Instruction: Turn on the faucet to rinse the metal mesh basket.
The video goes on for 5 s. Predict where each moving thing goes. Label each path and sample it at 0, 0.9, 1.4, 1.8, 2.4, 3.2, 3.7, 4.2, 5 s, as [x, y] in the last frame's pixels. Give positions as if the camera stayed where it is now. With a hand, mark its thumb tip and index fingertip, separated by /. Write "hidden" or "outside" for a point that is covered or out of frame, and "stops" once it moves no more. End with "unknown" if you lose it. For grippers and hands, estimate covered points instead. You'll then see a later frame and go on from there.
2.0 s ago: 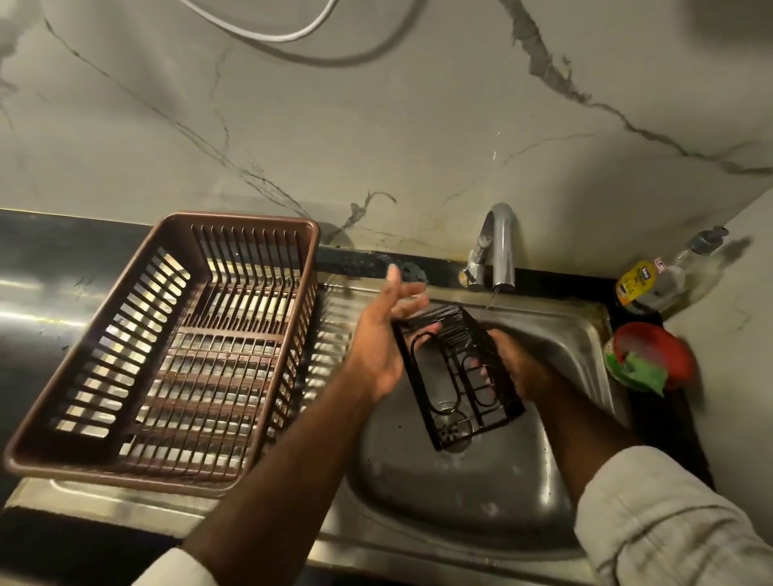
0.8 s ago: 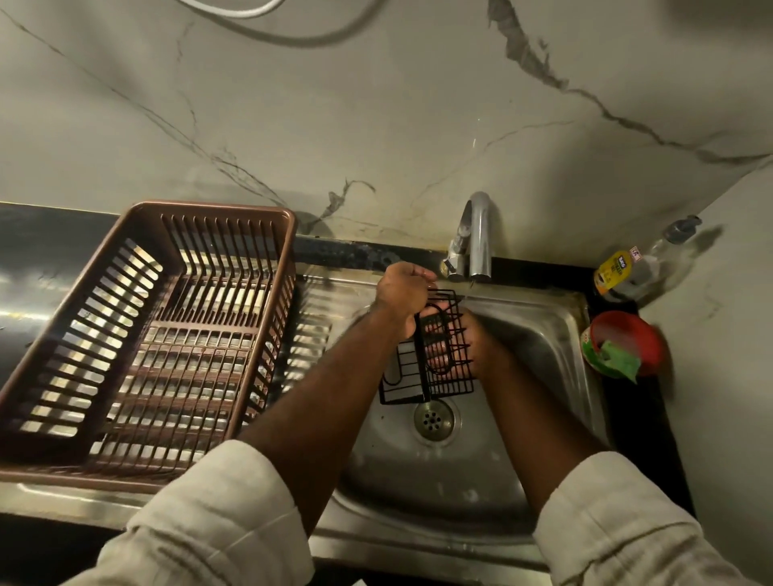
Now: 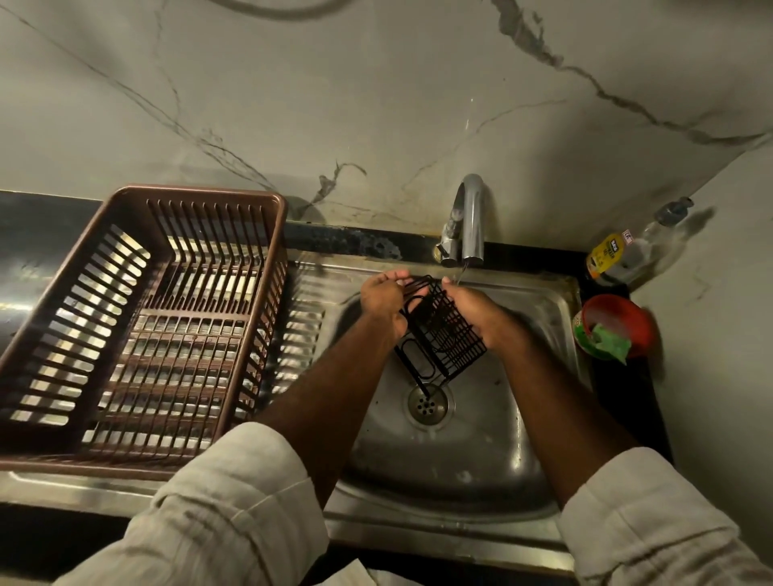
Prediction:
black wire mesh basket: [437, 336] [425, 339] [414, 335] [425, 344] [441, 355] [420, 366] [419, 324] [409, 315] [430, 340]
left hand: [405, 285]/[410, 272] [389, 294]/[395, 282] [382, 292]/[380, 292] [434, 288]/[417, 283] [464, 305]/[460, 278] [393, 305]/[395, 280] [374, 278]/[374, 277] [361, 261]/[330, 240] [397, 288]/[408, 283]
right hand: [441, 278]/[428, 302] [421, 280]/[427, 313] [436, 288]/[432, 316] [456, 303]/[447, 317] [452, 320]/[461, 296] [455, 282]/[439, 277] unknown

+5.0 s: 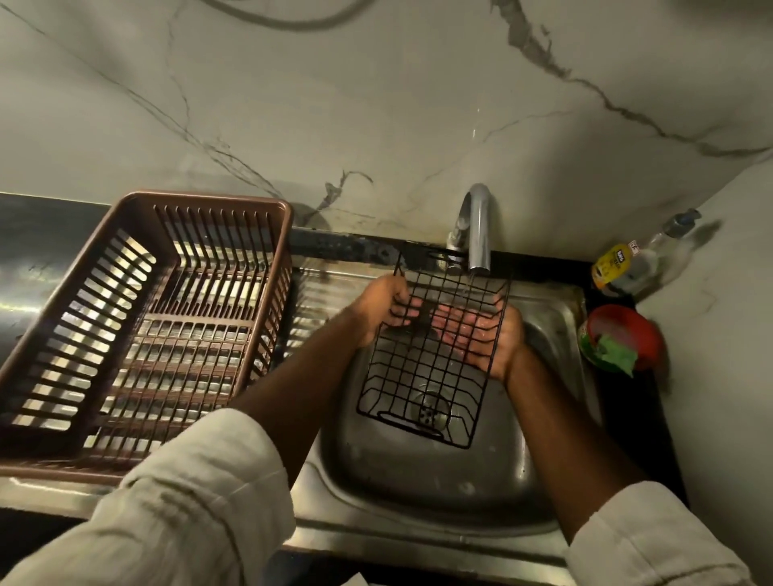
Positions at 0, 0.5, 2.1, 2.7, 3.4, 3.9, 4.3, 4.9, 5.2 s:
black wire mesh basket: [435, 350] [449, 346] [420, 340] [418, 346] [459, 366] [472, 370] [466, 370] [426, 354] [418, 357]
left hand: [402, 297]/[413, 292] [451, 291]/[464, 292] [379, 308]/[397, 305] [388, 300]/[396, 283] [435, 247]/[458, 309] [462, 246]/[475, 309] [454, 251]/[465, 313] [409, 232]/[409, 265] [398, 230]/[409, 291]
right hand: [487, 292]/[444, 310] [487, 330]/[452, 336] unknown

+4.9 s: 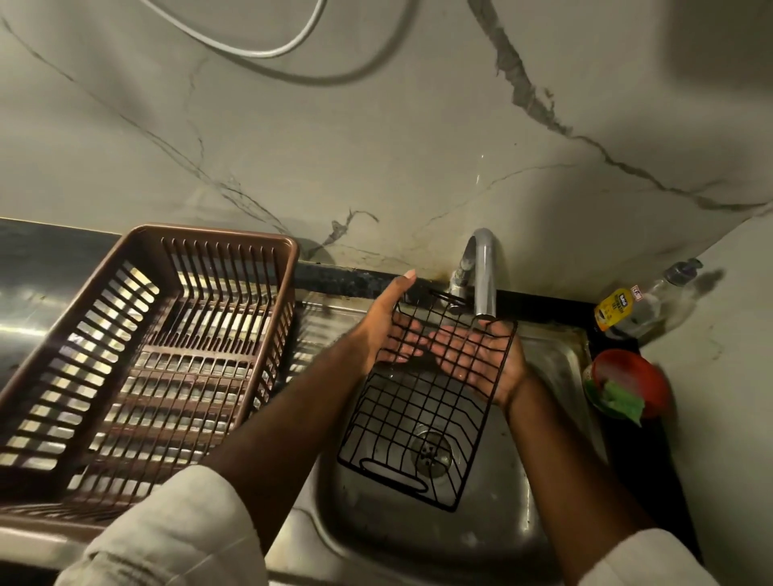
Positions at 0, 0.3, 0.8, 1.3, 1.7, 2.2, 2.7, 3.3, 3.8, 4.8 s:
black wire mesh basket: [430, 396] [421, 399] [433, 410] [444, 415] [475, 420] [473, 409] [450, 389] [432, 380] [436, 382] [416, 385]
left hand: [415, 275]/[414, 305] [405, 273]/[413, 331] [398, 291]/[415, 356] [422, 294]/[425, 348] [465, 292]/[464, 365] [465, 286]/[470, 328] [428, 318]/[445, 332] [403, 356]/[418, 342] [407, 369]/[426, 350] [400, 367]/[416, 357]
right hand: [481, 322]/[441, 333] [464, 328]/[428, 340] [471, 353]/[440, 360] [485, 344]/[456, 349] [527, 355]/[496, 351] [533, 337]/[497, 341] [495, 325]/[481, 330] [446, 324]/[439, 345] [433, 323]/[441, 358] [426, 331]/[451, 290]

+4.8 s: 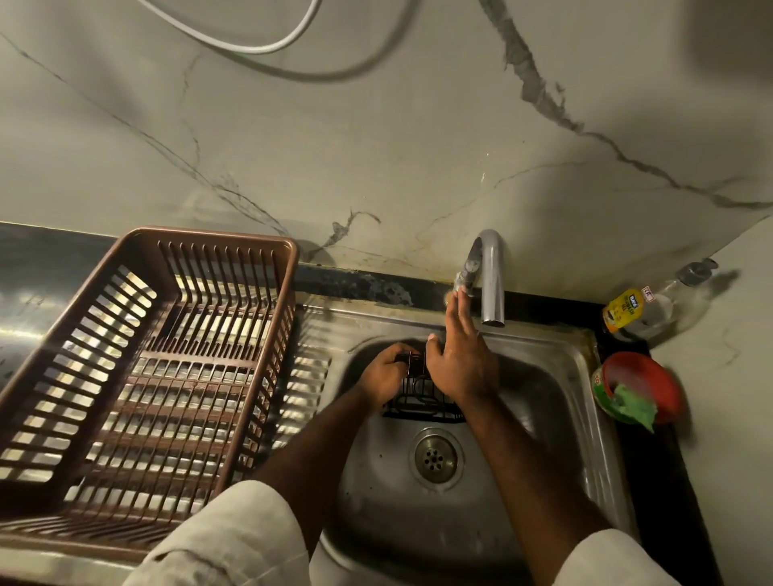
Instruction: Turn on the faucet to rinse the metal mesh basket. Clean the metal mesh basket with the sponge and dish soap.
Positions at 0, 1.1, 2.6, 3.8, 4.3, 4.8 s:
black wire mesh basket: [420, 389] [429, 472] [459, 476] [459, 468] stops
green sponge: [634, 406] [634, 406] [626, 403] [636, 386] [614, 384] [653, 364]
chrome faucet handle: [464, 285] [463, 303] stops
left hand: [404, 371]/[419, 361] [396, 464]/[421, 426] [501, 532]/[437, 417] [476, 507]/[438, 415] [472, 507]/[439, 417] [469, 500]/[438, 414]
right hand: [430, 334]/[455, 292] [460, 444]/[476, 427] [627, 435]/[633, 381] [641, 395]/[665, 384] [613, 388]/[630, 376] [666, 377]/[658, 358]

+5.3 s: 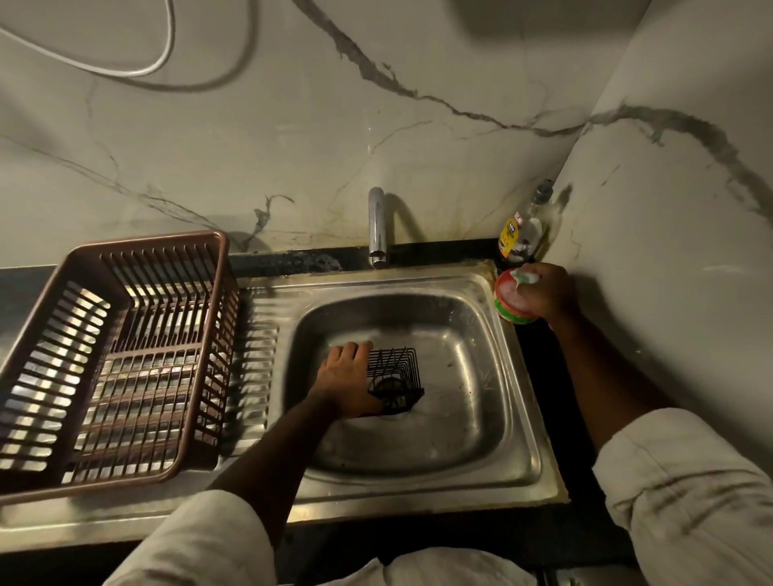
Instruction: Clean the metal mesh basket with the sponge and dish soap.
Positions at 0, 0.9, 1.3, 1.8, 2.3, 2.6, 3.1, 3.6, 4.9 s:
black wire mesh basket: [385, 379] [373, 378] [370, 385] [367, 391] [366, 390] [363, 389] [367, 388] [374, 388] [374, 379]
green sponge: [524, 278] [479, 334] [416, 382] [397, 400] [400, 381] [383, 420] [415, 379] stops
left hand: [389, 400]/[367, 341] [386, 395]/[353, 336] [398, 430]/[356, 349] [361, 440]/[356, 345] [359, 442]/[353, 346] [360, 440]/[350, 344] [377, 446]/[352, 347] [370, 442]/[359, 349] [369, 432]/[360, 341]
right hand: [514, 286]/[519, 273] [475, 347]/[482, 324] [417, 389]/[414, 370] [401, 410]/[387, 389] [407, 391]/[399, 365] [390, 426]/[377, 413] [420, 367]/[415, 369] [418, 379]/[411, 373] [412, 381]/[409, 363]

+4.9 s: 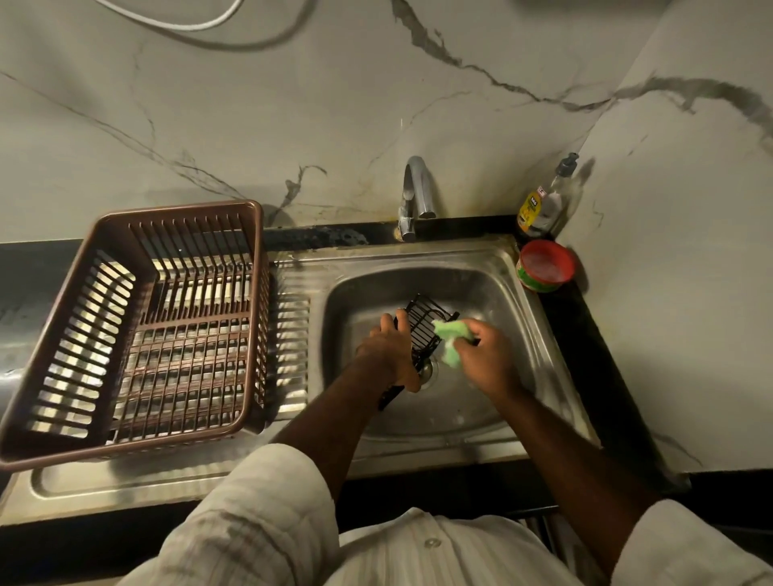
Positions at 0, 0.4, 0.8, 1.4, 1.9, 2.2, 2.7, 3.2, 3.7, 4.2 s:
black wire mesh basket: [415, 342] [421, 342] [419, 345] [428, 342] [426, 344] [429, 343] [429, 340] [429, 341] [433, 346] [434, 346]
green sponge: [453, 338] [447, 339] [440, 333] [434, 341] [436, 333] [442, 332] [461, 312] [460, 315] [457, 306] [451, 302]
left hand: [414, 391]/[399, 308] [418, 390]/[407, 310] [412, 392]/[404, 327] [421, 385]/[414, 327] [425, 384]/[416, 321] stops
right hand: [456, 341]/[452, 325] [443, 345]/[442, 329] [442, 340]/[443, 329] [421, 350]/[435, 357] [444, 343]/[435, 322] [453, 333]/[440, 315] [461, 322]/[464, 318] [454, 326]/[461, 326] [459, 318]/[463, 307] [449, 310]/[457, 312]

